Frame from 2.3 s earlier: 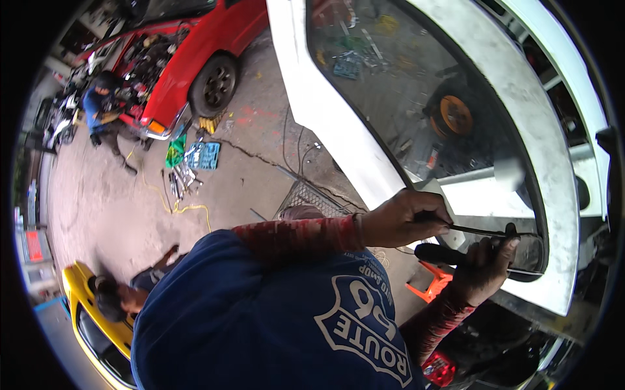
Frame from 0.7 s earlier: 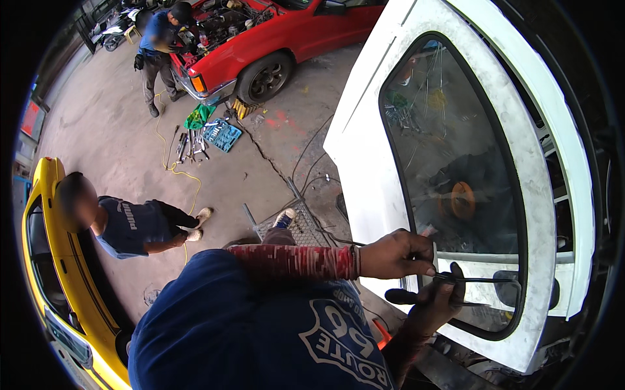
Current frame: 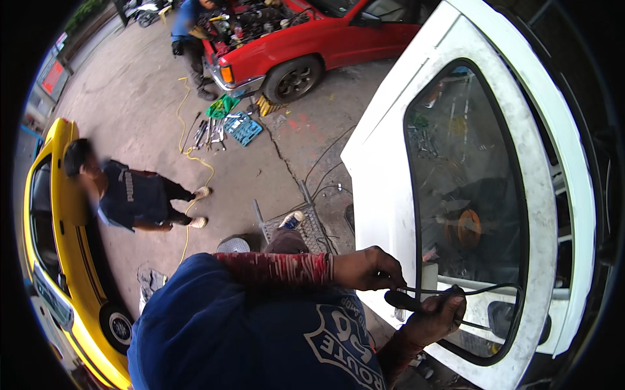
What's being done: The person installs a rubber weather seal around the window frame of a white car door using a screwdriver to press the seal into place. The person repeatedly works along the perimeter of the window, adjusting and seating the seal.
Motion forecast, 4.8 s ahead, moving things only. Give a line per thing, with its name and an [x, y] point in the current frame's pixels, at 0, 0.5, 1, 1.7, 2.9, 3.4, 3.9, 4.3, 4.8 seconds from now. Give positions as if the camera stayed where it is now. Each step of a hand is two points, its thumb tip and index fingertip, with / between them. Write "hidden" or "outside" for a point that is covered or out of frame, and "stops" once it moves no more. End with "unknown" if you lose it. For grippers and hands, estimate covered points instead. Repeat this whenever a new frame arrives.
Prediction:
black-handled screwdriver: [435, 313] [418, 300] [401, 287] [404, 284] [404, 290] [411, 290] [410, 290] [407, 290] [439, 297]
black rubber seal strip: [430, 292] [398, 265] [404, 267] [405, 263] [412, 270] [399, 265] [433, 270] [409, 269] [452, 275]
left hand: [390, 287]/[398, 285] [367, 262]/[372, 260] [385, 273]/[390, 268] [381, 267]/[379, 270] [385, 277]/[391, 272] [372, 265]/[369, 262] [458, 265]/[450, 262] [438, 277]/[434, 272] [417, 278]/[420, 275]
right hand: [464, 297]/[445, 298] [442, 277]/[433, 271] [414, 267]/[408, 263] [424, 264]/[415, 259] [417, 268]/[412, 266] [436, 265]/[421, 278] [426, 266]/[413, 282] [425, 272]/[422, 276] [447, 277]/[441, 269]

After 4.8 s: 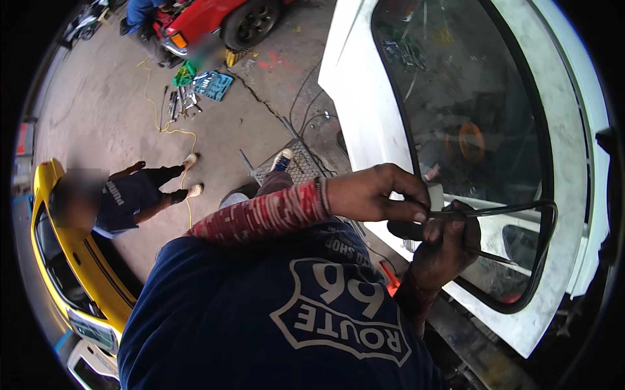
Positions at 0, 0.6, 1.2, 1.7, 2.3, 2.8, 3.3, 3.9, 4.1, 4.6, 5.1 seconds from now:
black-handled screwdriver: [449, 244] [440, 241] [441, 250] [467, 261] [445, 259] [455, 292] [442, 286] [444, 283] [475, 296] [463, 295] [451, 299]
black rubber seal strip: [464, 214] [485, 204] [488, 220] [458, 224] [513, 231] [495, 263] [489, 277] [462, 250] [498, 263] [494, 271] [487, 281]
left hand: [418, 220]/[422, 214] [470, 200]/[489, 185] [472, 223]/[469, 216] [401, 209]/[398, 211] [511, 237]/[508, 221] [485, 270]/[482, 263] [477, 275]/[459, 270] [435, 232]/[449, 232] [479, 256]/[482, 250] [504, 251]/[490, 250] [523, 291]/[509, 294]
right hand: [458, 216]/[448, 204] [422, 213]/[430, 203] [462, 224]/[452, 208] [501, 241]/[489, 223] [465, 229]/[458, 222] [465, 269]/[463, 252] [489, 287]/[480, 268] [496, 272]/[484, 261] [504, 270]/[493, 259] [488, 270]/[480, 259] [473, 274]/[466, 266]

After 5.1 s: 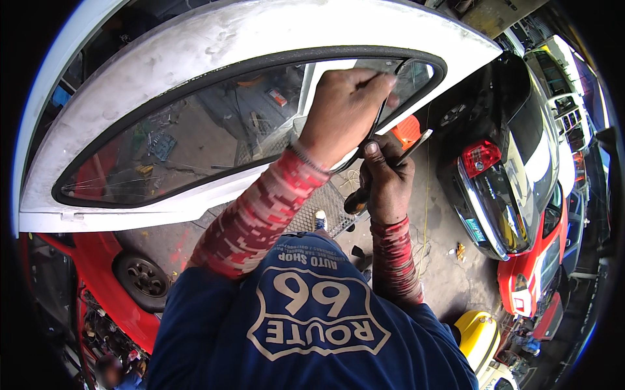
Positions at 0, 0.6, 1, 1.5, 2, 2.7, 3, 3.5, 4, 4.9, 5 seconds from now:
black-handled screwdriver: [391, 168] [398, 167] [393, 163] [380, 142] [395, 154] [387, 141] [385, 124] [383, 102] [378, 96] [380, 107] [379, 109]
black rubber seal strip: [376, 127] [377, 130] [368, 105] [329, 132] [356, 155] [369, 100] [384, 85] [348, 84] [298, 147] [268, 181] [272, 182]
left hand: [394, 84]/[396, 92] [399, 78]/[406, 94] [363, 115]/[367, 129] [259, 194]/[268, 194] [369, 100]/[410, 63] [380, 77]/[385, 60] [386, 71]/[374, 75] [336, 116]/[332, 116] [264, 208]/[267, 206] [227, 242]/[229, 244] [237, 236]/[240, 233]
right hand: [368, 141]/[359, 146] [374, 141]/[364, 143] [377, 122]/[362, 120] [366, 99]/[348, 102] [384, 115]/[367, 116] [366, 112]/[352, 115] [369, 115]/[361, 113] [370, 65]/[358, 63] [363, 65]/[362, 58] [370, 55]/[368, 71] [368, 54]/[366, 72]

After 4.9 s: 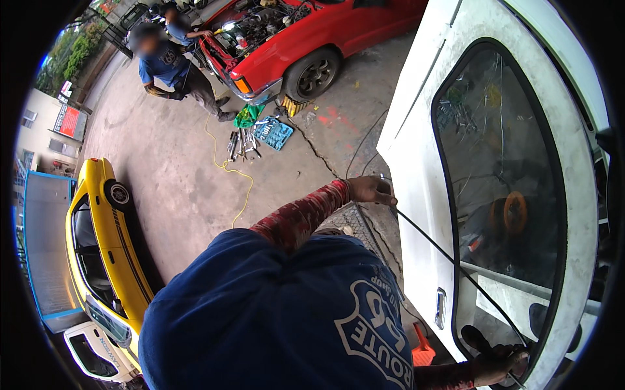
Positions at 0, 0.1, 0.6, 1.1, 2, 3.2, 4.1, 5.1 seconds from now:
black-handled screwdriver: [493, 359] [494, 359] [490, 348] [484, 324] [533, 261] [562, 291] [541, 310] [561, 320]
black rubber seal strip: [459, 268] [461, 273] [522, 283] [517, 264] [525, 279] [489, 281] [486, 291] [497, 267]
left hand: [395, 205]/[386, 202] [406, 221]/[400, 219] [495, 276]/[496, 267] [496, 265]/[495, 254] [512, 294]/[518, 278] [539, 321]/[539, 300] [524, 333]/[524, 316] [537, 328]/[537, 319]
right hand: [529, 351]/[519, 349] [532, 350]/[520, 349] [521, 355]/[512, 341] [528, 316]/[520, 289] [543, 322]/[538, 282] unknown

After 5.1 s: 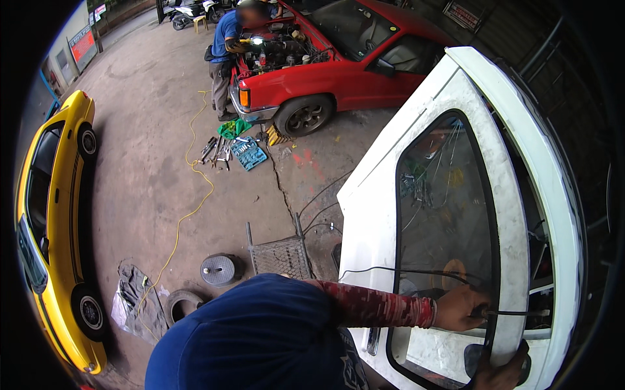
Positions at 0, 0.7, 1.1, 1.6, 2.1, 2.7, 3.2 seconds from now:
black-handled screwdriver: [503, 313] [504, 318] [509, 321] [500, 293] [506, 305] [509, 309] [435, 351]
black rubber seal strip: [435, 273] [437, 289] [448, 292] [439, 309] [458, 298] [443, 308] [458, 319]
left hand: [479, 323]/[478, 314] [482, 334]/[483, 322] [484, 332]/[488, 319] [485, 330]/[479, 327] [493, 332]/[489, 327] [490, 332]/[493, 312] [411, 364]/[420, 355]
right hand: [487, 347]/[525, 338] [489, 350]/[526, 336] [494, 354]/[530, 329] [495, 346]/[533, 324] [496, 347]/[532, 326] [495, 345]/[534, 329] [496, 352]/[534, 333]

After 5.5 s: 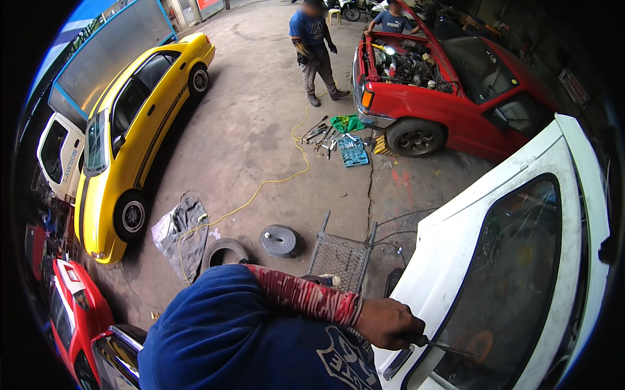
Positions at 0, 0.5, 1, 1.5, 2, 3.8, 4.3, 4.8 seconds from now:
black-handled screwdriver: [432, 344] [432, 344] [428, 341] [433, 344] [434, 344] [417, 302] [412, 289] [413, 305]
black rubber seal strip: [444, 351] [447, 349] [443, 351] [445, 345] [447, 349] [439, 329] [437, 323] [442, 333]
left hand: [405, 348]/[417, 339] [406, 346]/[418, 337] [403, 345]/[415, 335] [404, 347]/[415, 339] [405, 346]/[417, 339] [387, 300]/[405, 294] [389, 283]/[406, 286] [386, 300]/[405, 302]

